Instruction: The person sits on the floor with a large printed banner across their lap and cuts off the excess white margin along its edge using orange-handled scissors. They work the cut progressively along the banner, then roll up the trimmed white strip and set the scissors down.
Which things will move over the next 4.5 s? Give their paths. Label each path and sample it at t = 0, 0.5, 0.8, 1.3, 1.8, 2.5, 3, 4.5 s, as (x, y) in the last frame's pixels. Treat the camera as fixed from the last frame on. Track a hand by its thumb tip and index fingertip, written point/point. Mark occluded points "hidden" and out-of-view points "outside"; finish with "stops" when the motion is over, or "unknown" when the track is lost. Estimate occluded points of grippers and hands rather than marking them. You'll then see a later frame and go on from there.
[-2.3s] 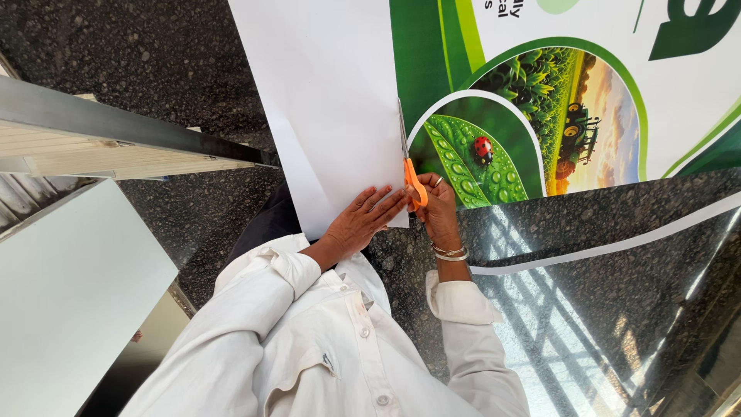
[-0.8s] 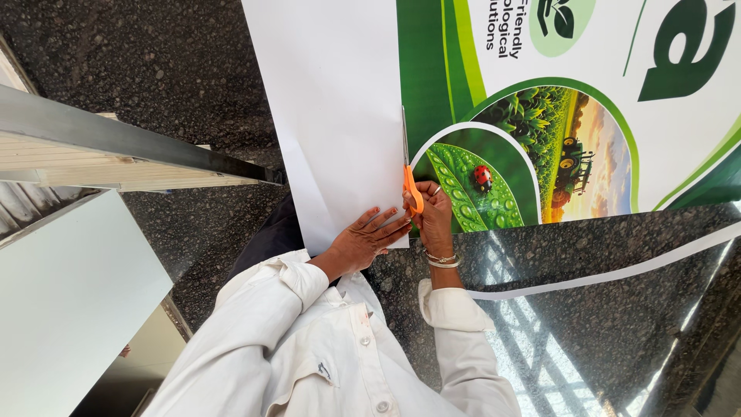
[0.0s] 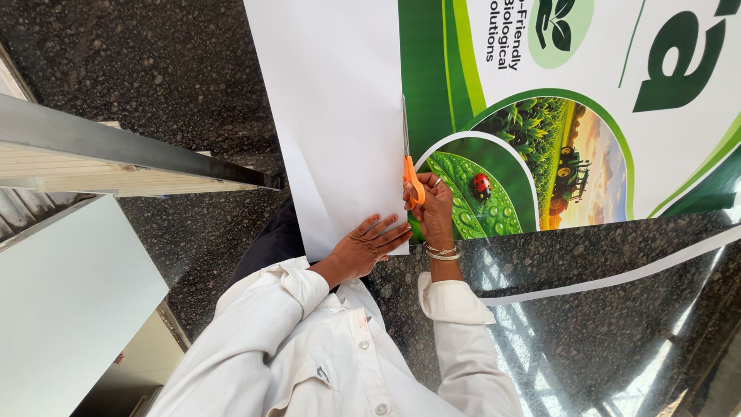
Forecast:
orange-handled scissors: (409, 160) (413, 145) (415, 136) (414, 124) (418, 111) (417, 92) (418, 75) outside
left hand: (389, 257)/(412, 233) (393, 258)/(416, 234) (395, 260)/(417, 234) (396, 261)/(418, 235) (398, 261)/(422, 237) (395, 263)/(420, 240) (394, 265)/(420, 245) (395, 267)/(421, 248)
right hand: (409, 182)/(413, 180) (412, 170)/(417, 169) (414, 159)/(419, 159) (413, 148)/(419, 148) (417, 136)/(423, 137) (416, 116)/(422, 120) (417, 102)/(423, 105) (418, 4)/(428, 13)

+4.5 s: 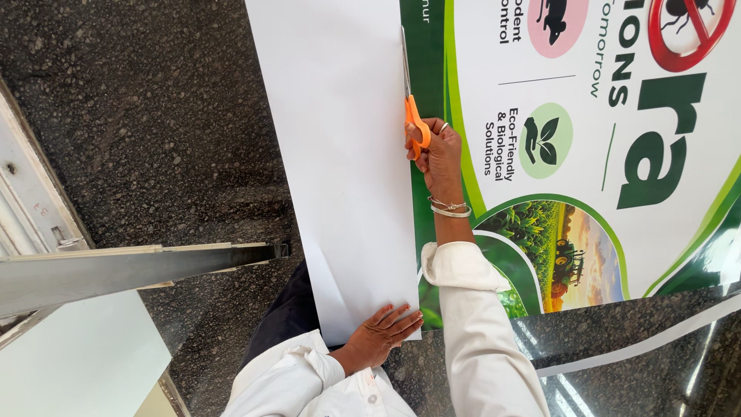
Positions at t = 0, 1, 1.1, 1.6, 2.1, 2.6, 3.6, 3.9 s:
orange-handled scissors: (411, 100) (404, 68) (405, 67) (410, 69) (412, 60) (409, 39) (405, 19) (405, 1)
left hand: (401, 338)/(425, 319) (380, 152)/(388, 127) (379, 97)/(371, 60) (399, 92)/(376, 54) (400, 101)/(376, 60) stops
right hand: (410, 123)/(419, 127) (404, 89)/(413, 96) (406, 89)/(412, 97) (412, 92)/(417, 96) (414, 85)/(418, 88) (412, 65)/(417, 69) (406, 43)/(411, 47) (406, 27)/(411, 33)

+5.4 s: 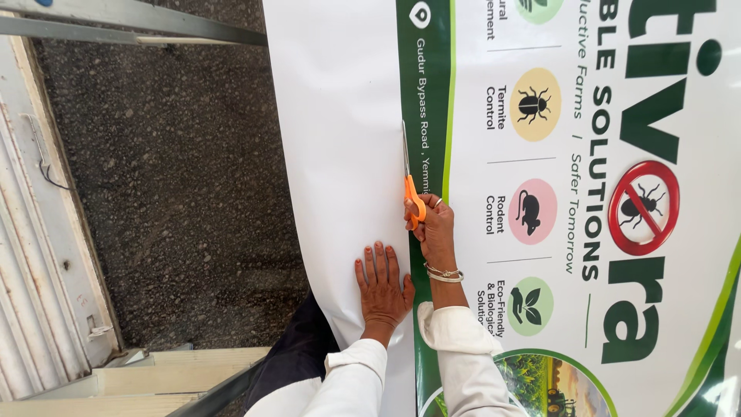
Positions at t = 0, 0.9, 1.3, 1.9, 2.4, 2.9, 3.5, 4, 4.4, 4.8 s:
orange-handled scissors: (409, 178) (408, 165) (408, 154) (406, 141) (404, 127) (402, 117) (399, 98) (397, 82) (399, 84) (401, 99)
left hand: (407, 274)/(387, 243) (407, 273)/(387, 242) (407, 274)/(387, 242) (407, 272)/(387, 241) (406, 271)/(386, 239) (406, 269)/(386, 238) (406, 267)/(385, 236) (405, 267)/(384, 234) (405, 272)/(384, 239) (368, 113)/(360, 80)
right hand: (408, 195)/(416, 198) (407, 180)/(413, 183) (406, 170)/(413, 174) (402, 154)/(410, 159) (402, 138)/(409, 145) (399, 129)/(408, 136) (396, 112)/(406, 120) (395, 99)/(405, 109) (394, 99)/(405, 108) (400, 114)/(403, 120)

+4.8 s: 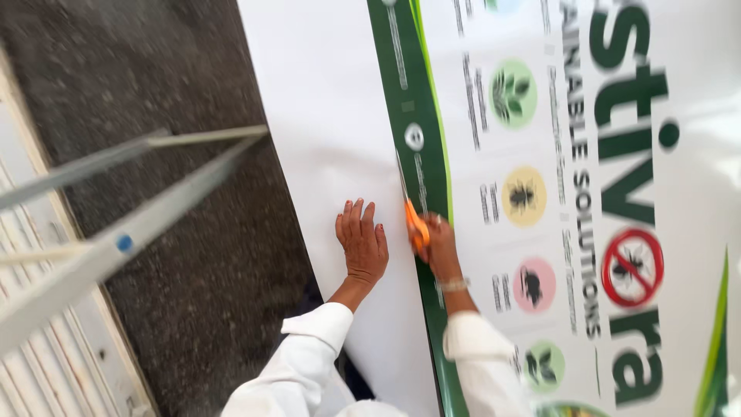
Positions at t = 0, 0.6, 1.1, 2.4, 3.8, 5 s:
orange-handled scissors: (409, 204) (411, 216) (413, 219) (414, 207) (411, 181) (406, 151)
left hand: (384, 224)/(374, 200) (388, 187)/(358, 156) (388, 191)/(359, 161) (393, 189)/(366, 155) (395, 185)/(367, 151) (395, 184)/(367, 149)
right hand: (410, 218)/(413, 221) (413, 232)/(414, 231) (415, 238)/(418, 236) (417, 226)/(423, 226) (415, 201)/(419, 201) (408, 169)/(414, 170)

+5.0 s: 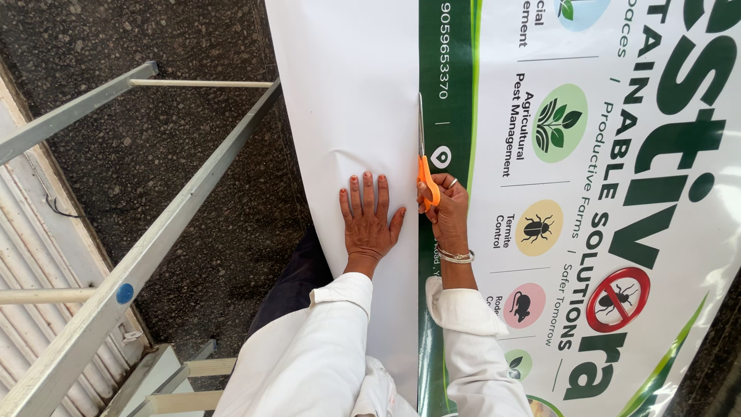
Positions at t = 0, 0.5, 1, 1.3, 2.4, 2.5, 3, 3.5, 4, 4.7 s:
orange-handled scissors: (424, 160) (424, 142) (423, 125) (423, 113) (421, 55) (422, 55) (421, 37) (425, 11) stops
right hand: (423, 181)/(429, 181) (424, 164)/(429, 165) (422, 147)/(428, 148) (420, 136)/(428, 138) (418, 83)/(428, 88) (418, 80)/(428, 86) (417, 63)/(428, 70) (423, 39)/(432, 47) (421, 26)/(429, 34) (428, 32)/(433, 37)

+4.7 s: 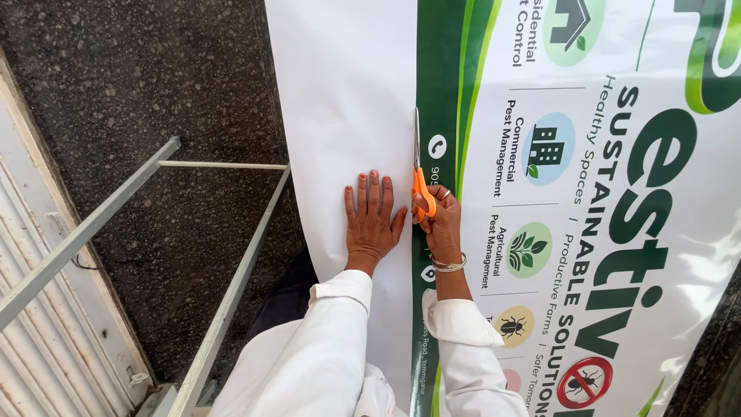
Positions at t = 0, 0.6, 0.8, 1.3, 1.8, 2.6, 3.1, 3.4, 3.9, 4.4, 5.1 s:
orange-handled scissors: (418, 170) (417, 164) (417, 157) (419, 154) (420, 148) (421, 134) (422, 122) (422, 114) (422, 101) (422, 88) (424, 65)
right hand: (419, 189)/(423, 189) (416, 183)/(419, 184) (416, 175)/(418, 179) (418, 172)/(421, 174) (419, 164)/(423, 165) (419, 146)/(423, 150) (419, 134)/(424, 139) (417, 127)/(422, 131) (417, 112)/(422, 118) (419, 99)/(423, 106) (421, 77)/(426, 86)

